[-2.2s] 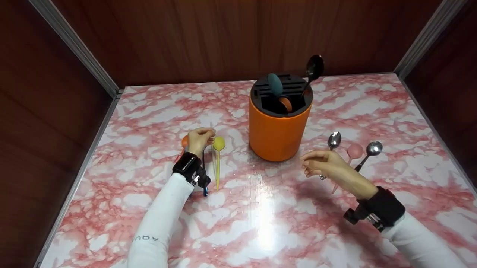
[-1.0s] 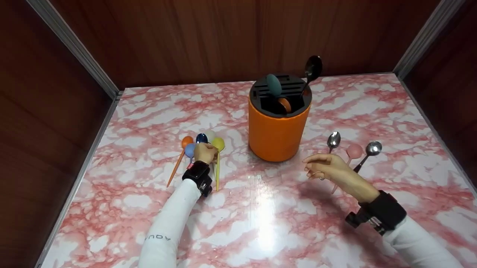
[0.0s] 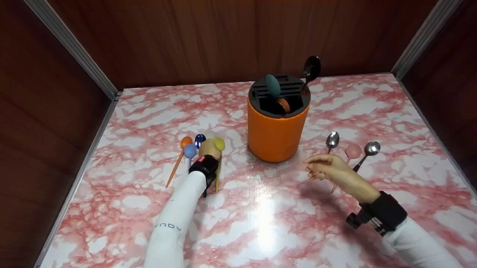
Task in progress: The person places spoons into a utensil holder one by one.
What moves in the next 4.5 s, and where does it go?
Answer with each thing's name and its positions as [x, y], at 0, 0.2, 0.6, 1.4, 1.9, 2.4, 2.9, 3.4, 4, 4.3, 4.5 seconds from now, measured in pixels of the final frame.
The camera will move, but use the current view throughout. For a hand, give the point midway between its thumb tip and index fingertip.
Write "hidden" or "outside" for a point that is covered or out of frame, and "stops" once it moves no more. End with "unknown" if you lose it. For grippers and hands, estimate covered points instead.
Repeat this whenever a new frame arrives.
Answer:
yellow plastic spoon: [220, 159] [220, 159] [218, 160] [223, 161] [227, 161] [232, 159] [236, 157] [245, 157] [253, 160] [256, 161] [257, 162]
left hand: [221, 148] [223, 148] [221, 147] [229, 151] [233, 151] [235, 148] [237, 146] [245, 147] [253, 150] [256, 151] [257, 152]
right hand: [308, 162] [309, 163] [307, 162] [306, 163] [306, 163] [304, 163] [299, 164] [288, 170] [279, 176] [275, 179] [274, 180]

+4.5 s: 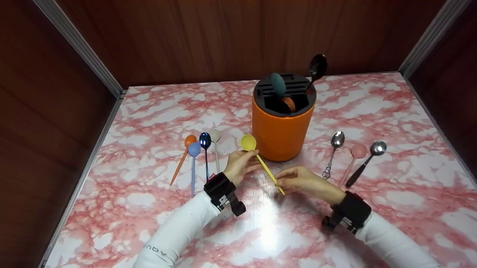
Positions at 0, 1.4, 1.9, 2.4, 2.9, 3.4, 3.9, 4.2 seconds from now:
yellow plastic spoon: [261, 161] [266, 152] [267, 144] [267, 137] [266, 128] [265, 121] [261, 114] [257, 107]
left hand: [261, 151] [264, 140] [266, 132] [266, 124] [265, 115] [264, 108] [259, 99] [255, 93]
right hand: [279, 180] [284, 173] [287, 166] [289, 159] [289, 151] [292, 146] [295, 145] [297, 148]

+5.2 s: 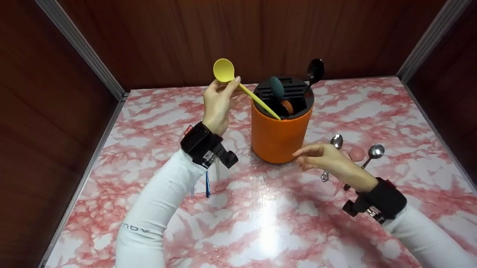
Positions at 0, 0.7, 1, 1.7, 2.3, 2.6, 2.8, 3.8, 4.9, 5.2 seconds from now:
yellow plastic spoon: [245, 89] [243, 85] [244, 85] [251, 91] [257, 96] [260, 99] [261, 100] [264, 102] stops
left hand: [241, 75] [241, 72] [241, 73] [250, 80] [257, 86] [260, 88] [261, 89] [261, 95] [236, 107] [229, 112]
right hand: [299, 156] [300, 159] [300, 159] [302, 160] [304, 161] stops

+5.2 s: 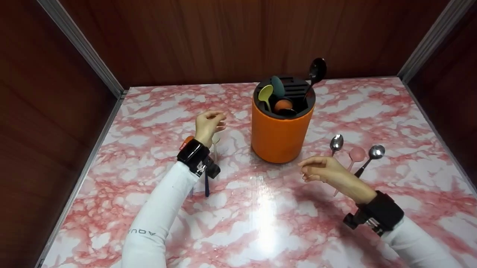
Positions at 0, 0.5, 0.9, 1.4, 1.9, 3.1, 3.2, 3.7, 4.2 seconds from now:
shiny dark blue metal spoon: [206, 181] [206, 181] [206, 181] [206, 181] [206, 181] [207, 161] stops
left hand: [229, 111] [218, 119] [213, 125] [211, 133] [209, 140] [206, 148] stops

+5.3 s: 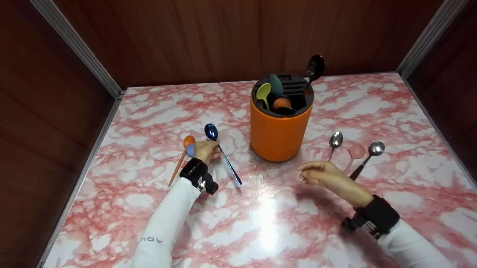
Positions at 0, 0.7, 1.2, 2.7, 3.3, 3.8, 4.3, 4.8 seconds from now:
shiny dark blue metal spoon: [223, 153] [240, 158] [251, 163] [264, 165] [265, 159] [264, 153] [266, 144] [265, 135]
left hand: [223, 140] [239, 146] [249, 151] [260, 150] [259, 144] [258, 137] [259, 128] [257, 118]
right hand: [304, 169] [294, 171] [287, 177] [287, 187] [287, 181] [288, 176] [289, 169] [289, 160]

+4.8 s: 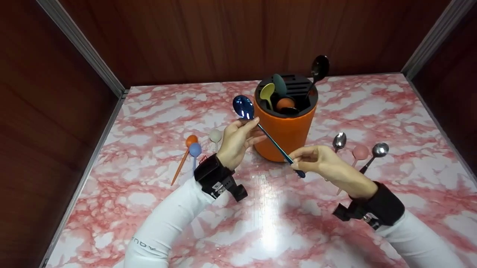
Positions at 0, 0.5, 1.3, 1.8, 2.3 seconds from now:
shiny dark blue metal spoon: [268, 136] [269, 124] [270, 110] [262, 96] [250, 83]
left hand: [260, 118] [261, 107] [261, 91] [254, 79] [241, 67]
right hand: [293, 161] [294, 152] [297, 137] [303, 136] [306, 140]

